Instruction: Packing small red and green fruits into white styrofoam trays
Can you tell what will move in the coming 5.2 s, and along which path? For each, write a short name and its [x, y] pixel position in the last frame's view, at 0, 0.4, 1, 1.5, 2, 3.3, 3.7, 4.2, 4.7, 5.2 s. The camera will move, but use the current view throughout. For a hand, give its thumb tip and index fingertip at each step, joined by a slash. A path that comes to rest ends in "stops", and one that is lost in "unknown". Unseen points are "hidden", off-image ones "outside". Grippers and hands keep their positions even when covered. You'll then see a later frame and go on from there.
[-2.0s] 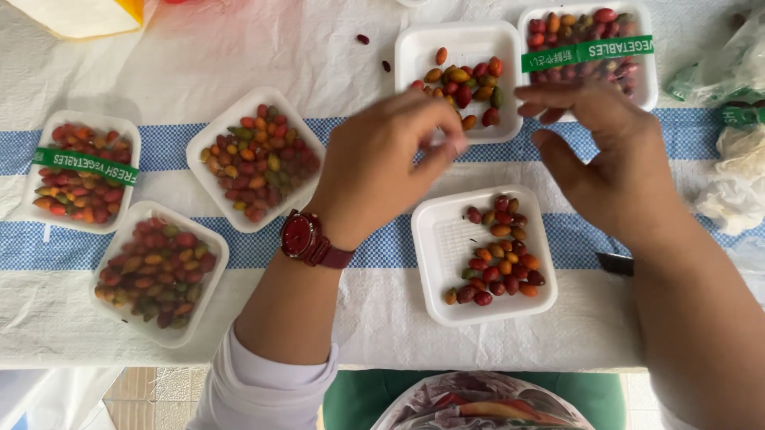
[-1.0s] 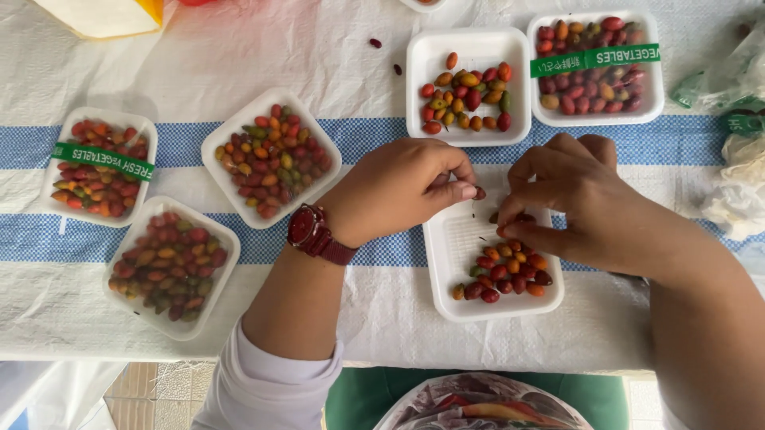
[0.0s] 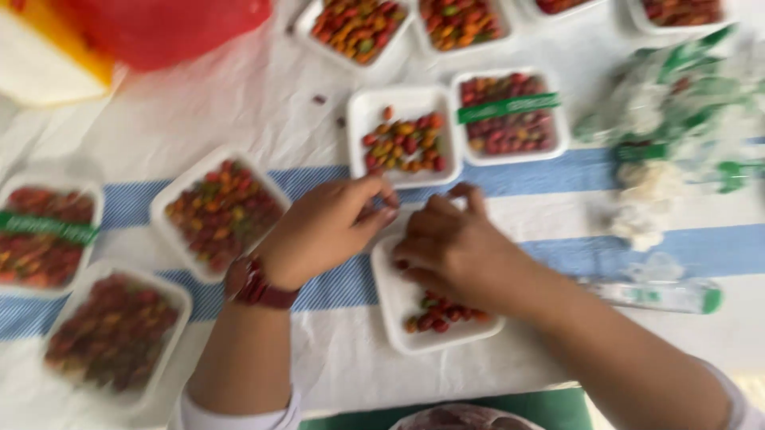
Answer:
small yellow fruit: [411, 324] [411, 324] [411, 324] [411, 324] [411, 324] [411, 324] [404, 306] hidden hidden hidden
left hand: [390, 218]/[392, 206] [389, 224]/[386, 218] [389, 237]/[403, 224] [421, 241]/[428, 231] [415, 230]/[415, 217] [404, 160]/[413, 137] [397, 164]/[408, 156] [389, 162]/[398, 151] [417, 260]/[416, 245] [413, 279]/[412, 261]
right hand: [401, 266]/[400, 258] [566, 137]/[570, 132] [513, 181]/[497, 159] [490, 279]/[482, 276] [463, 288]/[476, 284] [467, 221]/[459, 220] [406, 321]/[405, 312] [437, 222]/[423, 220] [466, 269]/[451, 257] [450, 274]/[447, 267]

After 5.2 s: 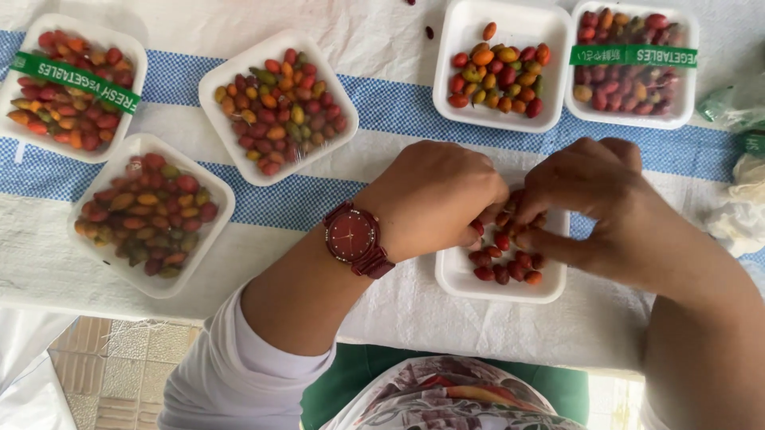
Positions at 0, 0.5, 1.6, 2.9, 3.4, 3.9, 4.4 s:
small reddish-brown fruit: [521, 229] [554, 102] hidden hidden hidden hidden hidden
left hand: [469, 236]/[475, 217] [468, 242]/[474, 228] [464, 251]/[476, 244] [487, 242]/[508, 255] [517, 184]/[526, 177] [513, 140]/[531, 116] [488, 196]/[495, 177]
right hand: [521, 240]/[522, 232] [575, 119]/[575, 105] [527, 245]/[530, 234] [548, 233]/[550, 226] [547, 219]/[548, 207] [552, 175]/[556, 173] [506, 258]/[508, 238]

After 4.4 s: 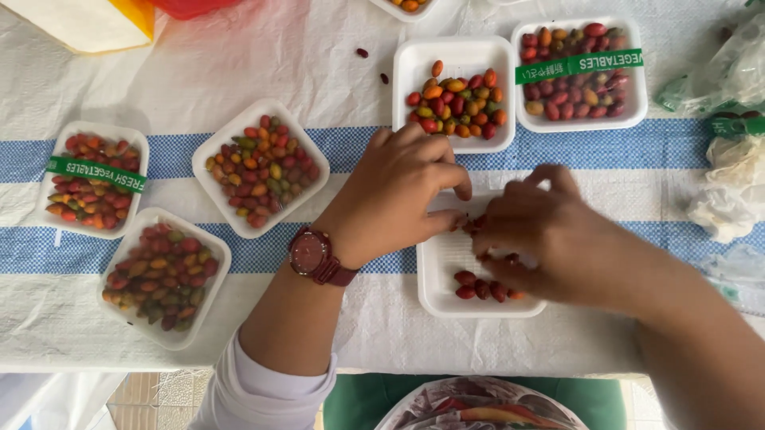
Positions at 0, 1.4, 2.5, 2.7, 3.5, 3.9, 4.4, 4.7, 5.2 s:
few dark red fruits: hidden hidden hidden hidden [485, 241] [531, 176] [572, 124] [745, 44] [657, 100]
small red fruit: hidden hidden hidden [467, 290] [459, 192] [455, 133] hidden hidden hidden
left hand: [458, 217]/[461, 199] [460, 241]/[469, 216] [453, 148]/[460, 124] [452, 158]/[455, 145] [471, 301]/[459, 285] [461, 144]/[453, 134] [439, 99]/[454, 55] [438, 116]/[450, 81] [440, 126]/[453, 97]
right hand: [482, 275]/[479, 256] [513, 228]/[521, 216] [452, 282]/[464, 280] [477, 253]/[476, 257] [485, 252]/[482, 242] [526, 204]/[528, 161] [553, 124]/[556, 104] [710, 59]/outside [757, 66]/[697, 59]

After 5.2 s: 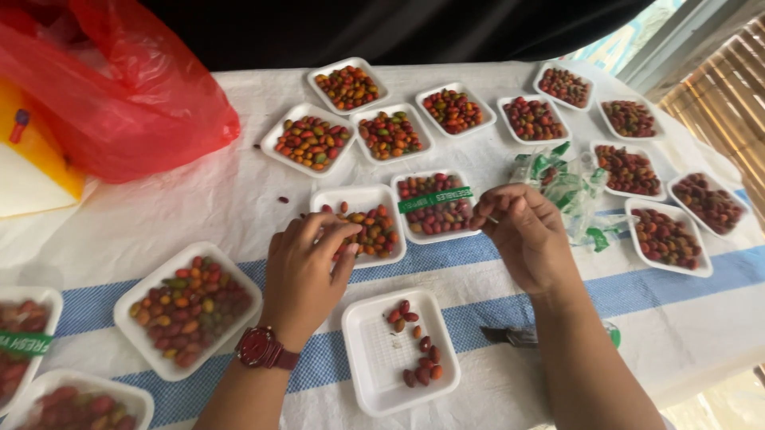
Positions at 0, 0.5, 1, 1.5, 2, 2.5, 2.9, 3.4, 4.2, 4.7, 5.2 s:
small orange fruit: [436, 371] [436, 371] [436, 371] [436, 371] [436, 371] [436, 368] [413, 296] hidden hidden hidden hidden
left hand: [352, 248]/[358, 227] [351, 247]/[355, 231] [351, 258]/[356, 240] [372, 285]/[372, 271] [382, 292]/[378, 284] [389, 297]/[383, 295] [348, 264]/[344, 262] [320, 252]/[314, 247] [383, 306]/[389, 297] [390, 313]/[389, 301] [372, 268]/[375, 239]
right hand: [517, 199]/[492, 195] [577, 150]/[581, 145] [557, 165]/[558, 138] [545, 279]/[543, 269] [563, 288]/[558, 269] [445, 371]/[442, 362] [411, 301]/[411, 295] [359, 212]/[357, 206] [419, 316]/[421, 310] [425, 315]/[421, 303] [442, 346]/[434, 340]

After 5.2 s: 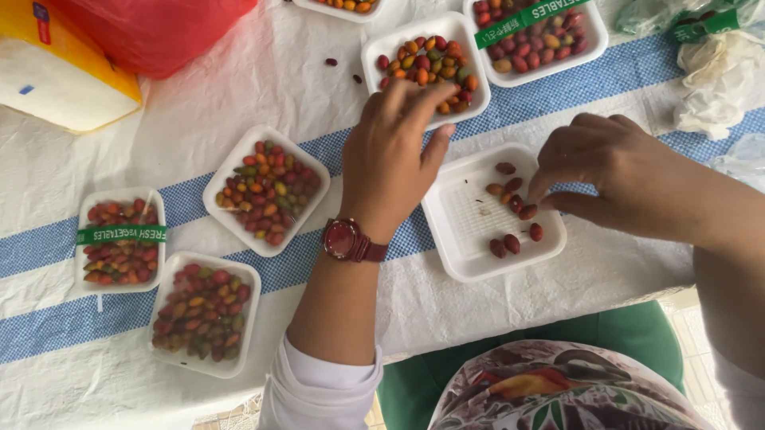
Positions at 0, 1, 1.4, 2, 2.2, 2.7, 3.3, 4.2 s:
small dark red fruit: [512, 244] [495, 67] hidden hidden hidden hidden hidden hidden
small orange-brown fruit: hidden [495, 186] [500, 175] [446, 115] [445, 119] [442, 129] hidden hidden
small dark red fruit: hidden hidden hidden hidden hidden [523, 190] [524, 204] [521, 101]
left hand: [448, 129]/[449, 89] [428, 120]/[428, 98] [492, 190]/[490, 169] [444, 121]/[438, 113] [408, 97]/[411, 58] [436, 111]/[434, 98] [439, 151]/[451, 141] [417, 99]/[431, 76]
right hand: [542, 211]/[532, 206] [505, 67]/[488, 65] [517, 145]/[503, 141] [509, 181]/[543, 191] [502, 181]/[521, 183] [493, 117]/[484, 117] [523, 216]/[535, 203] [538, 108]/[518, 99]

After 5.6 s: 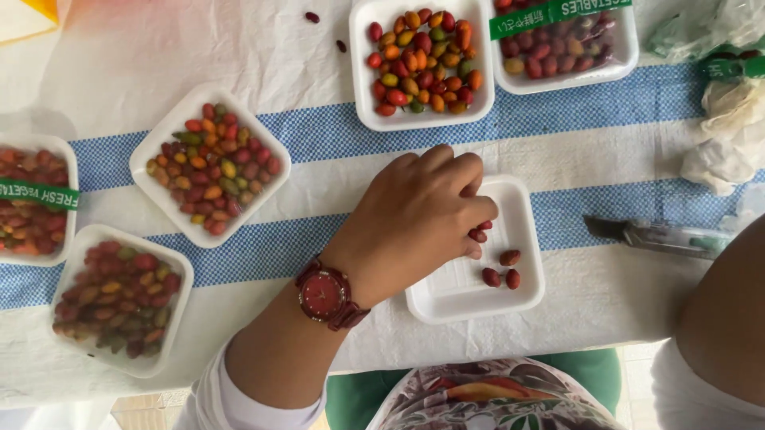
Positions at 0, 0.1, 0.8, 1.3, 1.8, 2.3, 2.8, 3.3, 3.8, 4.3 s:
bunch of dark red fruits: hidden hidden hidden hidden [478, 208] [478, 208] [466, 216] [504, 202] hidden hidden
small red fruit: hidden hidden hidden [487, 269] [504, 262] [526, 209] hidden hidden hidden hidden
left hand: [472, 251]/[463, 223] [469, 240]/[466, 226] [454, 211]/[462, 217] [452, 218]/[465, 205] [445, 188]/[454, 193] [436, 183]/[450, 188] [413, 169]/[437, 166] [426, 176]/[442, 162] [439, 175]/[452, 151] [485, 178]/[501, 157]

